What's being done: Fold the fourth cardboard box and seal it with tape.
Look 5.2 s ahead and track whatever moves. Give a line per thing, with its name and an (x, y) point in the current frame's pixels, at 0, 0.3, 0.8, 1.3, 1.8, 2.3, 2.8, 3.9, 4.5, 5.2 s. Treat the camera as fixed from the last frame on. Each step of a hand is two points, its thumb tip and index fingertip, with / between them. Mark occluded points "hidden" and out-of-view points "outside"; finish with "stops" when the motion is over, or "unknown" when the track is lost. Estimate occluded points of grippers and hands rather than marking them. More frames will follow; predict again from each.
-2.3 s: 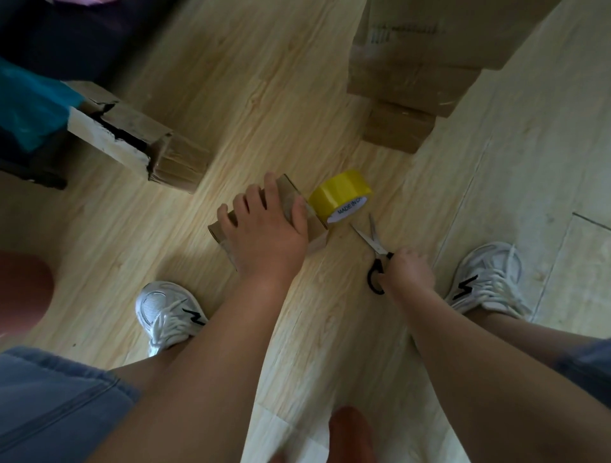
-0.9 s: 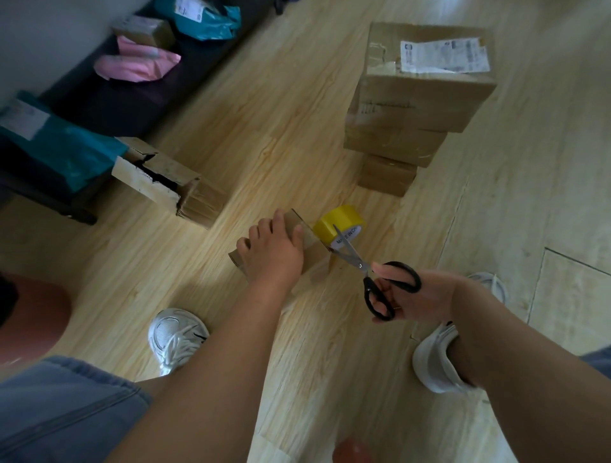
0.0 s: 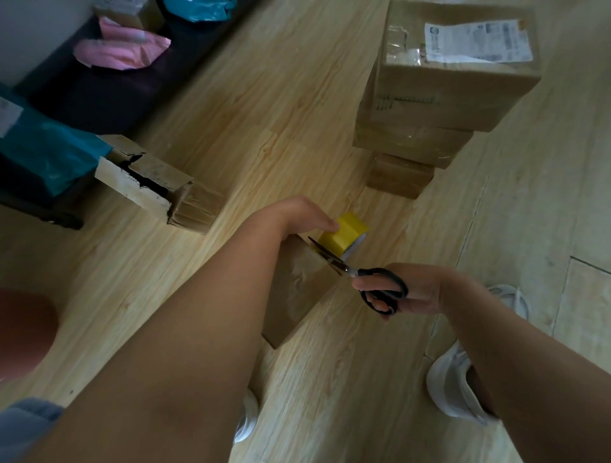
black-handled scissors: (357, 274) (359, 277) (364, 280) (395, 282) (399, 288) stops
yellow tape roll: (345, 236) (341, 234) (334, 211) (340, 211) (369, 217) (370, 235) (382, 226) (386, 238) (406, 246) (404, 274)
left hand: (341, 225)/(326, 218) (337, 226)/(332, 221) (331, 205)/(329, 199) (338, 208)/(336, 201) (365, 212)/(363, 208) (368, 217)/(372, 215) (362, 214)/(347, 190) (355, 215)/(359, 220) (320, 236)/(313, 211) (350, 296)/(293, 225)
right hand: (352, 290)/(369, 296) (353, 292)/(382, 301) (352, 290)/(365, 308) (396, 302)/(408, 300) (380, 205)/(374, 212) (392, 241)/(379, 228) (396, 261)/(392, 246) (379, 228)/(390, 245) (398, 249)/(408, 242) (390, 244)/(375, 238)

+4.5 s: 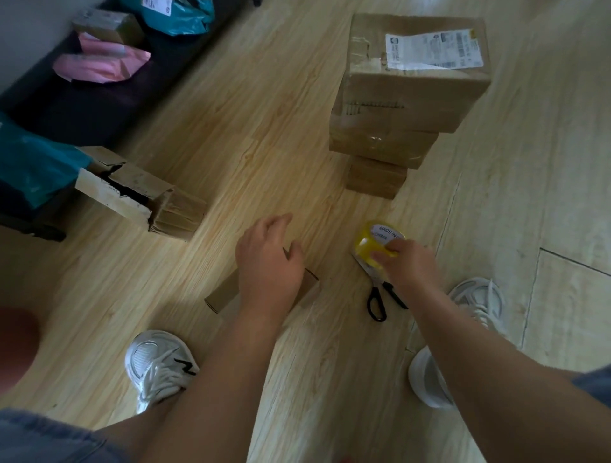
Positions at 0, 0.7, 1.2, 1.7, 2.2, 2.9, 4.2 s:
yellow tape roll: (380, 244) (378, 263) stops
taped cardboard box with label: (262, 291) (261, 291) (258, 280) (262, 282) (276, 249) (275, 258) (283, 183)
left hand: (295, 237)/(288, 213) (325, 293)/(269, 227) (324, 277)/(271, 218) (318, 281)/(263, 220) (221, 206)/(228, 206) (244, 260)/(236, 233) (230, 253)/(217, 222)
right hand: (374, 247)/(384, 241) (364, 243)/(350, 238) (309, 238)/(290, 237) (326, 240)/(307, 244) (355, 217)/(353, 216) (352, 196)/(350, 187) (360, 211)/(351, 187)

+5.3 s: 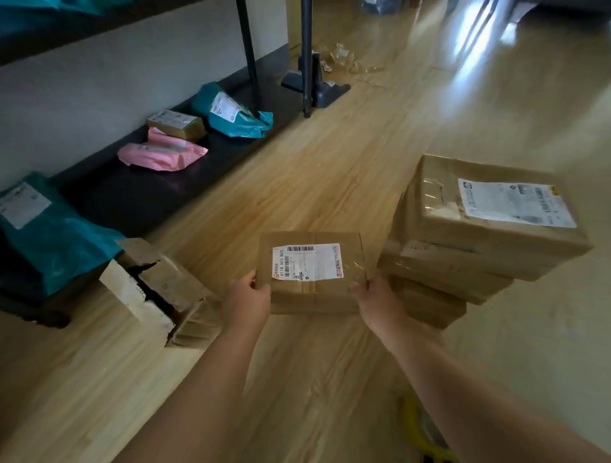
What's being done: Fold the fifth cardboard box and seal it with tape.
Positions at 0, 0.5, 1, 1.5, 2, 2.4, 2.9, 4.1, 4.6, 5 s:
taped cardboard box with label: (312, 271) (321, 245) stops
cardboard box with torn flaps: (164, 296) (164, 296) (164, 291) (189, 298) (276, 366) (327, 424) (325, 417) (323, 423) (322, 421) (321, 407)
left hand: (265, 286)/(257, 274) (278, 257)/(275, 243) (164, 286)/(127, 304) (201, 302)/(185, 309) (285, 395)/(261, 377) outside/(318, 438) outside/(300, 453) (290, 408)/(278, 400) (270, 415)/(283, 421) (311, 432)/(280, 381)
right hand: (353, 280)/(354, 287) (344, 269)/(352, 261) (222, 282)/(230, 275) (224, 307)/(223, 307) (309, 414)/(308, 394) outside/(355, 457) outside/(363, 430) outside outside (356, 426)/(354, 404)

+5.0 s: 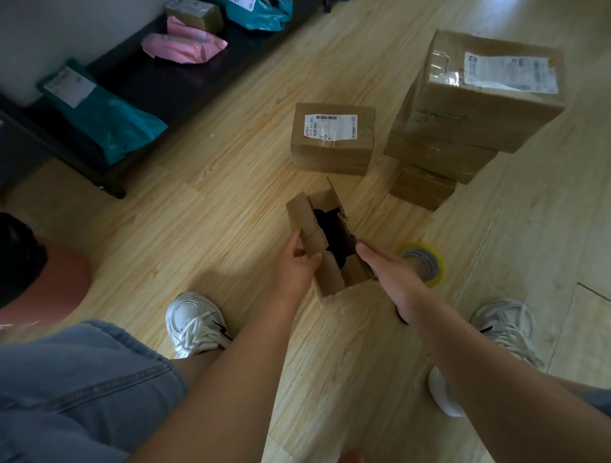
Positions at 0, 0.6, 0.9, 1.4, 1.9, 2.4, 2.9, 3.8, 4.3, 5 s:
cardboard box with torn flaps: (329, 243) (319, 237) (315, 236) (332, 222) (343, 233) (341, 226) (331, 229) (301, 238) (304, 231) (311, 234)
left hand: (321, 254)/(299, 226) (319, 254)/(300, 238) (306, 242)/(289, 225) (292, 243)/(289, 234) (279, 240)/(285, 229) (297, 217)/(292, 208) (291, 228)/(295, 224) (316, 232)/(275, 235) (291, 240)/(284, 233) (325, 237)/(287, 225)
right hand: (355, 242)/(355, 239) (354, 250)/(348, 218) (329, 267)/(346, 220) (353, 234)/(368, 219) (391, 231)/(382, 247) (394, 222)/(376, 243) (341, 228)/(369, 215) (328, 283)/(323, 250) (361, 253)/(358, 241) (330, 258)/(331, 246)

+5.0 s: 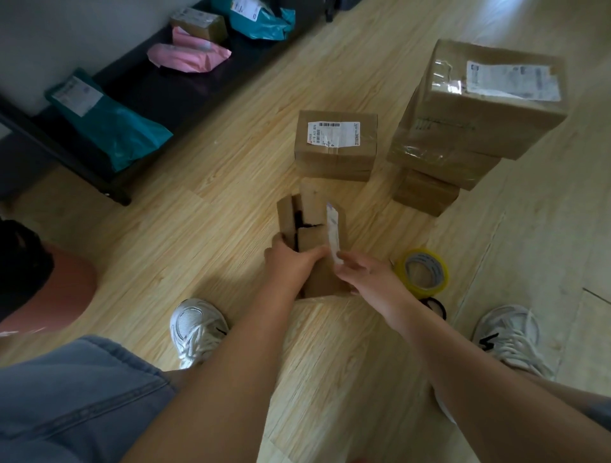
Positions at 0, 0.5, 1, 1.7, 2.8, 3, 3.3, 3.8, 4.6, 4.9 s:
yellow tape roll: (422, 272) (422, 272) (423, 269) (419, 233) (459, 179) (446, 183) (445, 183) (433, 185) (441, 184) (438, 205)
cardboard box with torn flaps: (315, 241) (324, 248) (317, 254) (326, 256) stops
left hand: (329, 244)/(291, 233) (327, 267)/(303, 238) (326, 269)/(304, 238) (337, 230)/(330, 202) (394, 141)/(388, 147) (366, 127)/(372, 144) (394, 141)/(367, 151) (378, 96)/(351, 140) (364, 133)/(355, 123) (349, 135)/(345, 130)
right hand: (334, 265)/(334, 253) (364, 252)/(358, 240) (435, 290)/(421, 278) (432, 247)/(429, 249) (437, 177)/(415, 168) (435, 178)/(410, 168) (433, 179)/(409, 169) (426, 171)/(398, 164) (425, 150)/(406, 177) (405, 169)/(421, 204)

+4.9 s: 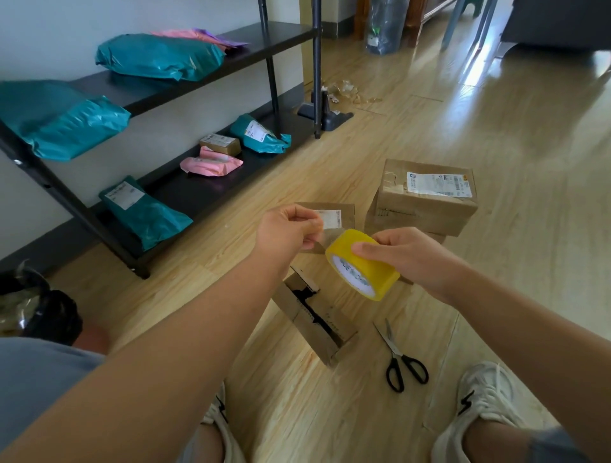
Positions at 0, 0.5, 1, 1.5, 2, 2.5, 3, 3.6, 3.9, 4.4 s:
yellow tape roll: (362, 264) (371, 301) (337, 319) (333, 322) (334, 319) (333, 322) (329, 322) stops
left hand: (319, 225)/(317, 221) (304, 242)/(302, 238) (290, 253)/(291, 250) (282, 268)/(285, 266) (286, 258)/(288, 258) (284, 263)/(288, 260) (280, 270)/(283, 266) (284, 264)/(287, 262) (286, 266)/(289, 265) (287, 272)/(288, 270)
right hand: (352, 245)/(366, 267) (341, 266)/(371, 285) (317, 284)/(342, 299) (312, 292)/(333, 303) (309, 289)/(328, 304) (309, 288)/(326, 301) (306, 292)/(323, 303) (306, 288)/(315, 298) (309, 289)/(317, 294) (311, 289)/(317, 293)

